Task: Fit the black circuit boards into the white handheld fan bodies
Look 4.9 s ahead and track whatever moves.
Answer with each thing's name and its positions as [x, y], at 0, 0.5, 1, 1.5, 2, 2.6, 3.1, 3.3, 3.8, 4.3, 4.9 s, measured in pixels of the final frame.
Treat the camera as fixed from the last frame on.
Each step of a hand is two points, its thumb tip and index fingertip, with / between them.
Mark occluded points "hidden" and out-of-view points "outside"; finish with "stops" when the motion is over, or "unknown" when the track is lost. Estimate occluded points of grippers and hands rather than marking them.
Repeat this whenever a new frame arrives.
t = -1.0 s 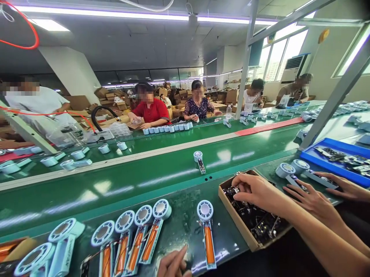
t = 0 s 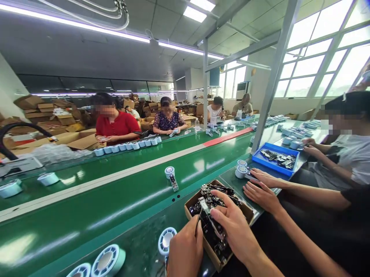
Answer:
black circuit board: [209, 217] outside outside outside outside outside outside outside outside outside outside
left hand: [198, 223]/[202, 216] [165, 274]/[179, 264] [157, 264]/[159, 265] outside outside outside outside outside outside outside outside
right hand: [211, 208]/[211, 194] outside [174, 262]/[167, 255] outside outside outside outside outside outside/[185, 258] outside outside

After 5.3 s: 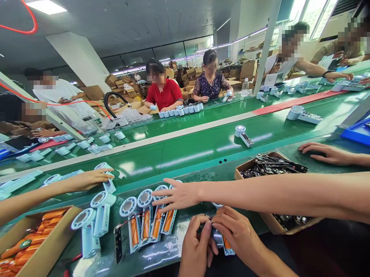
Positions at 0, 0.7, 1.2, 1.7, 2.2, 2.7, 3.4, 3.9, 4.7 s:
left hand: [212, 221]/[214, 225] [211, 228]/[210, 213] [210, 221]/[207, 209] [211, 221]/[207, 209] [210, 220]/[207, 210] [208, 224]/[207, 209] [207, 229]/[210, 208] [207, 226]/[210, 208] [203, 229]/[202, 203]
right hand: [217, 222]/[212, 228] [218, 221]/[213, 228] [230, 211]/[220, 209] [222, 220]/[216, 230] [225, 223]/[219, 230] [220, 214]/[213, 218] [215, 215]/[216, 227] [215, 215]/[214, 225] [224, 217]/[210, 208]

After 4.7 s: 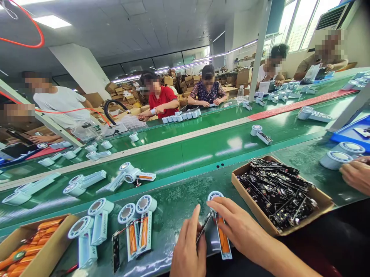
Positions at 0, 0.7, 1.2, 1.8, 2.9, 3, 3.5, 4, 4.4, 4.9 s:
white handheld fan body with orange battery: [220, 221] [220, 220] [217, 224] [216, 224] [216, 213] [216, 213] [220, 215] [223, 215] [226, 230] [222, 236]
black circuit board: [204, 227] [235, 203] [237, 215] [229, 220] [231, 221] [231, 222] [230, 224] [232, 230] [236, 249] [232, 255]
left hand: [200, 233]/[199, 207] [218, 216]/[216, 194] [218, 216]/[216, 193] [214, 217]/[214, 193] [214, 213]/[208, 195] [216, 214]/[209, 195] [216, 211]/[210, 192] [219, 212]/[211, 193] [222, 225]/[216, 200] [218, 231]/[216, 204]
right hand: [221, 220]/[206, 211] [230, 211]/[232, 200] [244, 219]/[227, 217] [223, 222]/[221, 223] [227, 222]/[225, 214] [226, 221]/[225, 213] [234, 231]/[228, 214] [240, 238]/[231, 227] [231, 243]/[225, 241] [226, 247]/[220, 254]

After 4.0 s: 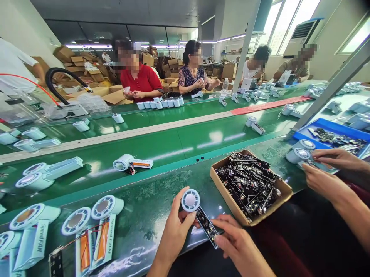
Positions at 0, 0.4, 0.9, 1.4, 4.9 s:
white handheld fan body with orange battery: [198, 215] [202, 230] [198, 237] [194, 240] hidden
black circuit board: [207, 227] [211, 247] [207, 254] [203, 254] hidden
left hand: [194, 211]/[188, 191] [197, 226]/[193, 198] [192, 235]/[191, 204] [185, 237]/[187, 205] unknown
right hand: [214, 236]/[207, 223] [205, 244]/[199, 240] [199, 253]/[193, 258] [189, 249]/[189, 259] unknown

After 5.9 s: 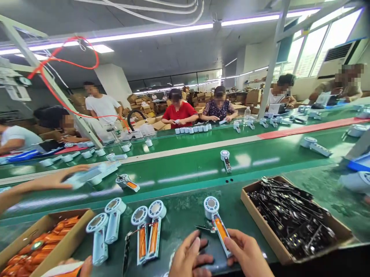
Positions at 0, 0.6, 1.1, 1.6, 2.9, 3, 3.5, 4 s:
white handheld fan body with orange battery: [217, 222] [220, 229] [217, 233] stops
black circuit board: [204, 229] [206, 238] [203, 244] [203, 251] [203, 241] [204, 242] [204, 241] [207, 235]
left hand: [200, 235]/[198, 234] [212, 240]/[214, 236] [210, 233]/[204, 221] [208, 234]/[208, 228] [208, 234]/[211, 249] [207, 233]/[211, 246] [205, 243]/[205, 227] [207, 245]/[206, 222]
right hand: [220, 238]/[217, 237] [229, 239]/[219, 227] [222, 222]/[220, 226] [220, 227]/[215, 233] [215, 238]/[209, 243] [216, 235]/[210, 240] [213, 229]/[210, 234] [213, 227]/[212, 235]

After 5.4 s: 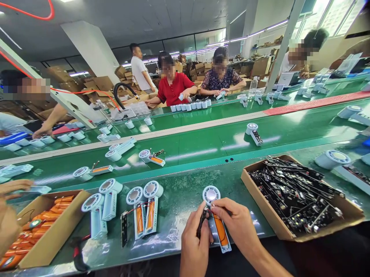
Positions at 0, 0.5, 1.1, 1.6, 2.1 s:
black circuit board: [202, 223] [203, 221] [206, 217] [208, 216] [205, 216]
left hand: [206, 219]/[204, 201] [203, 221]/[206, 201] [205, 222]/[207, 200] [206, 223]/[210, 199] [203, 216]/[197, 188]
right hand: [214, 207]/[210, 210] [214, 210]/[207, 213] [214, 209]/[209, 215] [213, 208]/[208, 215] [217, 213]/[202, 212]

